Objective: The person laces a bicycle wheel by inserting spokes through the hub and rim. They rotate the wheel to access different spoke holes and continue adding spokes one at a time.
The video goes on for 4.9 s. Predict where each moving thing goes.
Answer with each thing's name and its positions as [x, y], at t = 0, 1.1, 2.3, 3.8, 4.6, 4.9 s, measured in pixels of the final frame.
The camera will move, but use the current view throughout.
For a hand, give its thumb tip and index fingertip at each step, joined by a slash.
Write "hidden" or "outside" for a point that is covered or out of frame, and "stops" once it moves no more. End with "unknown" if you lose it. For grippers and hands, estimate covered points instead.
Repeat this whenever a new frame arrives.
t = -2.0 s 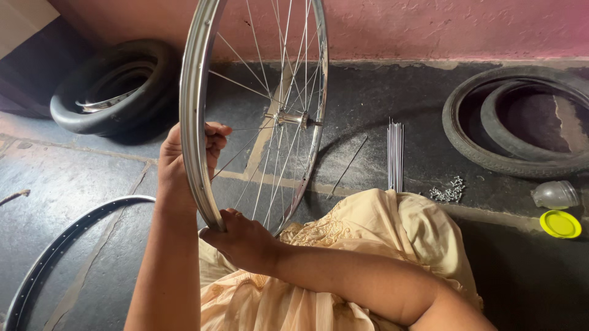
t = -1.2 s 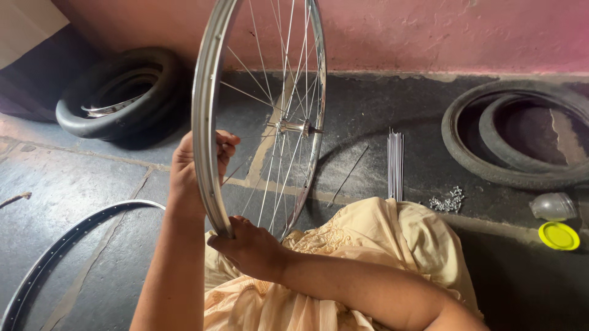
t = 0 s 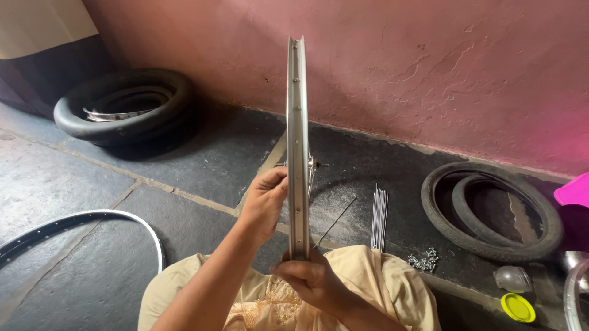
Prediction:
silver bicycle wheel: [297, 158] [328, 172] [304, 170] [307, 170] stops
small silver spoke nipple: hidden [356, 219] [321, 205] hidden hidden hidden
left hand: [293, 176]/[301, 178] [334, 208]/[342, 210] [321, 201]/[329, 199] [315, 204]/[324, 198] [312, 204]/[319, 207] [311, 202]/[318, 209]
right hand: [279, 276]/[274, 272] [363, 223]/[367, 216] [324, 210]/[323, 202] [328, 237]/[320, 205] [330, 238]/[333, 224] [328, 239]/[329, 226]

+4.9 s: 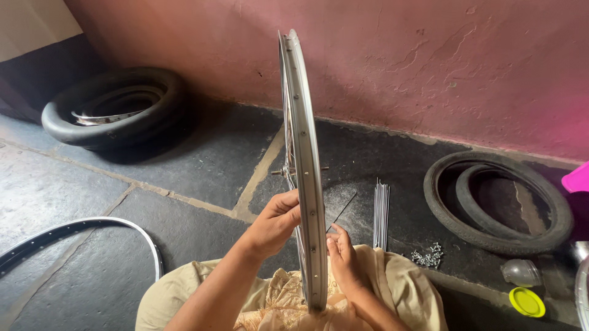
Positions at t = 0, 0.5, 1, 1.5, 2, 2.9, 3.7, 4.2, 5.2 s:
silver bicycle wheel: [304, 170] [304, 171] [300, 164] [268, 145] [267, 144] [267, 147] [265, 146] [263, 146] [255, 147]
left hand: [307, 208]/[316, 214] [304, 212]/[313, 208] [333, 223]/[290, 159] [210, 182]/[216, 135] [183, 194]/[199, 149] [189, 190]/[204, 145] [186, 189]/[200, 145] [187, 185]/[196, 145] [185, 189]/[188, 151]
right hand: [329, 239]/[330, 225] [328, 241]/[328, 227] [325, 240]/[326, 229] [320, 246]/[316, 235] [294, 219]/[286, 203] [294, 234]/[284, 218] [308, 237]/[297, 241] [373, 237]/[387, 237] [395, 222]/[399, 218]

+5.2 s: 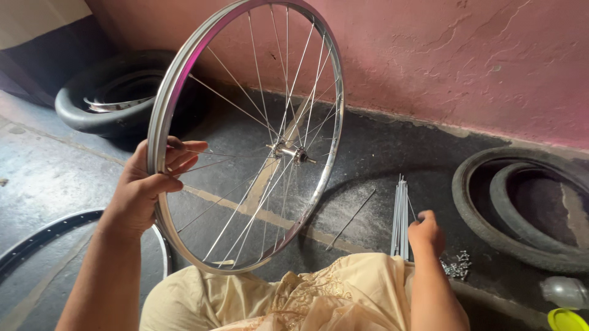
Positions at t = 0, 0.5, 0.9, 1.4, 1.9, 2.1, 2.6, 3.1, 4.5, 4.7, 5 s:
silver bicycle wheel: [258, 140] [259, 139] [259, 139] [258, 139] [259, 138] [259, 138] [266, 141] [264, 150] stops
thin metal spoke: [411, 206] [383, 135] [363, 165] [357, 165] [352, 165] [345, 165] [330, 168] [272, 166] [241, 170] stops
left hand: [177, 187]/[180, 145] [175, 191]/[180, 144] [169, 192]/[176, 145] [167, 194]/[173, 147] [169, 198]/[174, 147] [171, 201]/[174, 150] [182, 216]/[185, 166] [194, 229]/[201, 174] [199, 167]/[199, 158] [191, 167]/[195, 161] [183, 168]/[192, 166]
right hand: [416, 221]/[420, 216] [429, 166]/[419, 162] [443, 179]/[424, 180] [425, 175]/[407, 175] [417, 173]/[401, 173] [401, 172]/[389, 172] [382, 175]/[373, 177] [321, 163]/[326, 160] [295, 175]/[318, 161] [293, 175]/[315, 160] [292, 174]/[312, 161]

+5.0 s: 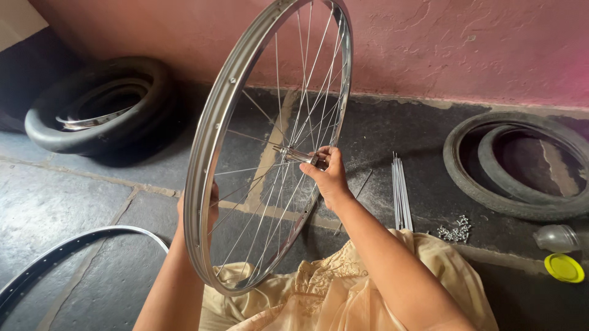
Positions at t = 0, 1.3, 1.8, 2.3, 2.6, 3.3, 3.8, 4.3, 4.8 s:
silver bicycle wheel: [274, 147] [278, 144] [283, 145] [309, 144] [311, 146] [338, 154] [346, 158] [342, 157] [315, 154]
thin metal spoke: [248, 169] [255, 184] [255, 189] [268, 194] [269, 196] [286, 182] [288, 185] [292, 184] [276, 168]
left hand: [191, 174]/[199, 171] [220, 243]/[197, 193] [224, 241]/[170, 197] [238, 243]/[186, 195] [239, 248]/[189, 189] [266, 214]/[199, 145] [270, 211]/[194, 149] [271, 214]/[205, 153] [248, 205]/[207, 151]
right hand: [302, 166]/[319, 150] [292, 174]/[294, 162] [273, 186]/[278, 180] [281, 195]/[296, 191] [280, 195]/[295, 192] [286, 183]/[309, 192] [292, 186]/[307, 192] [298, 191]/[308, 185] [328, 174]/[321, 171]

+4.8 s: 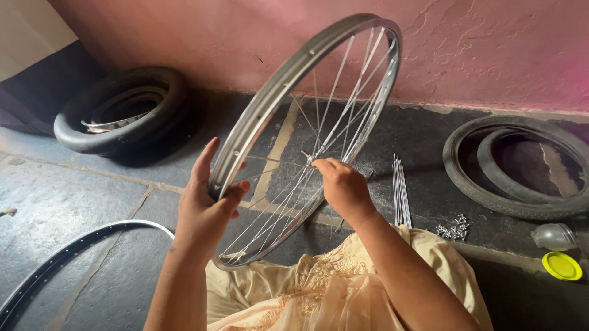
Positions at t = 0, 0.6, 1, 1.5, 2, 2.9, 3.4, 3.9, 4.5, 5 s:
silver bicycle wheel: [307, 143] [305, 141] [304, 137] [291, 127] [290, 123] [276, 128] stops
thin metal spoke: [276, 161] [294, 154] [285, 152] [315, 148] [395, 132] [369, 143] [369, 143] [367, 143] [365, 145] [333, 153]
left hand: [248, 186]/[214, 139] [251, 193]/[231, 146] [265, 200]/[248, 158] [236, 164]/[219, 135] [236, 152]/[214, 127] [224, 159]/[201, 137] [221, 162]/[198, 139] [220, 163]/[196, 141] [223, 163]/[199, 140] [225, 163]/[204, 139]
right hand: [324, 167]/[318, 163] [339, 172]/[341, 161] [332, 164]/[337, 158] [374, 151]/[372, 152] [462, 137]/[464, 138] [435, 139]/[439, 138] [433, 140]/[436, 139] [430, 140]/[434, 140] [427, 142]/[430, 142] [388, 161]/[388, 161]

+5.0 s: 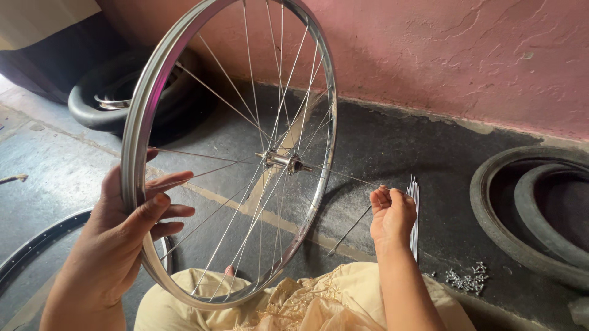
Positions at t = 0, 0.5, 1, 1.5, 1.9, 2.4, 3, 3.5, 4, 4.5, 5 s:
silver bicycle wheel: [243, 150] [237, 151] [257, 153] [255, 157] [254, 154] [236, 157] [209, 167] [255, 167] [250, 164] [257, 159] [233, 151]
thin metal spoke: [331, 171] [262, 151] [235, 144] [218, 142] [195, 136] [199, 166] [202, 173] [192, 223] [196, 226] hidden hidden
left hand: [158, 194]/[148, 156] [158, 206]/[153, 164] [174, 160]/[189, 152] [191, 129]/[193, 126] [159, 125]/[157, 116] [164, 208]/[173, 143] [163, 217]/[165, 157] [189, 260]/[183, 221] [179, 269]/[175, 240] [181, 283]/[189, 264] [153, 184]/[153, 157]
right hand: [394, 191]/[394, 191] [322, 167]/[323, 167] [286, 172]/[299, 156] [281, 174]/[297, 156] [280, 173]/[296, 156] [279, 168]/[296, 144] [190, 177]/[191, 161] [172, 238]/[186, 209] [198, 228]/[216, 223] [232, 228]/[215, 210] [391, 206]/[390, 197]

